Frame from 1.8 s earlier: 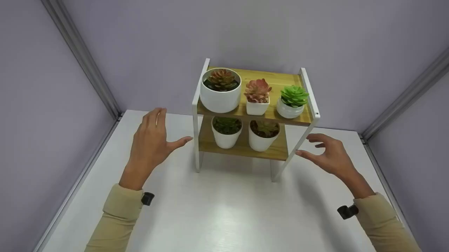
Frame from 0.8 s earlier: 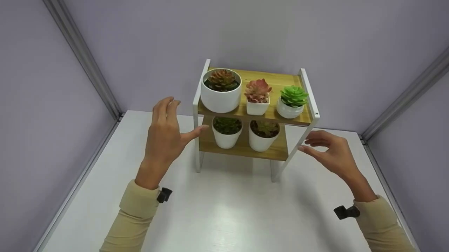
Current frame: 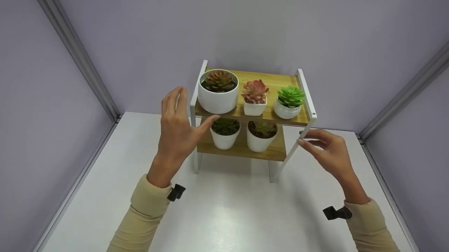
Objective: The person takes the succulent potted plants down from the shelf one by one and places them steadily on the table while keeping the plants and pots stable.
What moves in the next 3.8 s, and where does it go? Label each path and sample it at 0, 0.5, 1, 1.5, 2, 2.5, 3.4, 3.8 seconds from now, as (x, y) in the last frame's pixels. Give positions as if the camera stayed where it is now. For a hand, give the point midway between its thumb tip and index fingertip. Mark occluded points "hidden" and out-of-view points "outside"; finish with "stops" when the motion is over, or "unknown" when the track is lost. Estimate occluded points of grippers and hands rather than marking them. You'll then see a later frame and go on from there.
left hand: (203, 102) (217, 93) (221, 89) stops

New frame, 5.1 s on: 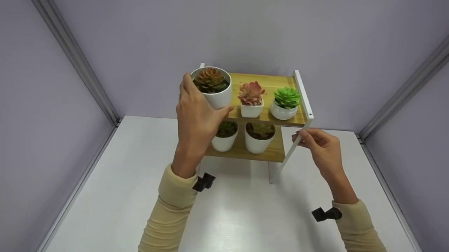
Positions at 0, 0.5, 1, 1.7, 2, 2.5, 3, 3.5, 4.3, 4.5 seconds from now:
reddish-brown succulent in large round white pot: (211, 87) (212, 94) (209, 104) (206, 119) (205, 125) (205, 135) (195, 148) (195, 158) (184, 169) (183, 169)
left hand: (213, 90) (213, 96) (210, 106) (207, 121) (206, 126) (207, 137) (196, 150) (195, 159) (185, 169) (184, 170)

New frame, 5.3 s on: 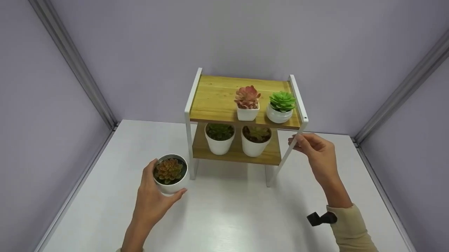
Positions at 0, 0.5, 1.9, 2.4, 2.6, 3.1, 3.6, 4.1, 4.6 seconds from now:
reddish-brown succulent in large round white pot: (170, 174) (165, 173) (172, 160) (171, 156) (170, 155) (172, 154) stops
left hand: (173, 173) (167, 172) (172, 160) (172, 156) (172, 155) stops

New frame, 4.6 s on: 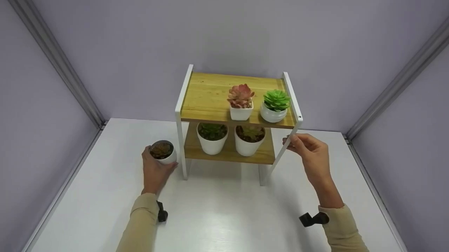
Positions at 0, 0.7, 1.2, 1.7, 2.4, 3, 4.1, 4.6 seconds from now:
left hand: (165, 153) (165, 154) (163, 155) (160, 156) (174, 153) (185, 155) (203, 143) (212, 134)

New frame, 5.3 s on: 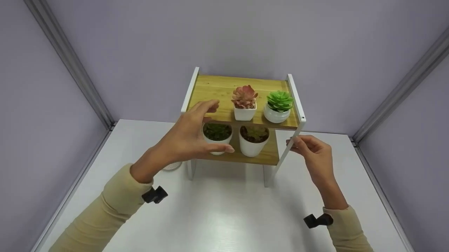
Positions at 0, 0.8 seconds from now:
left hand: (227, 124) (232, 104)

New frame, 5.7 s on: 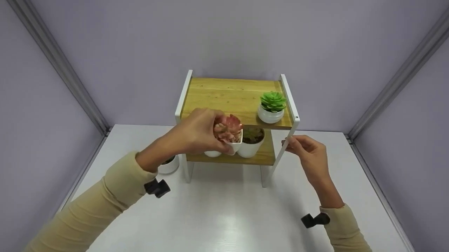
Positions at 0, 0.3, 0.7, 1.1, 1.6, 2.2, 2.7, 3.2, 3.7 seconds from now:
pink succulent in small square white pot: (229, 135) (226, 141) (222, 146) (213, 152) (200, 156) (193, 158) (186, 163) (179, 166) (173, 168)
left hand: (232, 142) (230, 149) (226, 157) (217, 159) (205, 162) (200, 163) (194, 168) (186, 170) (179, 169)

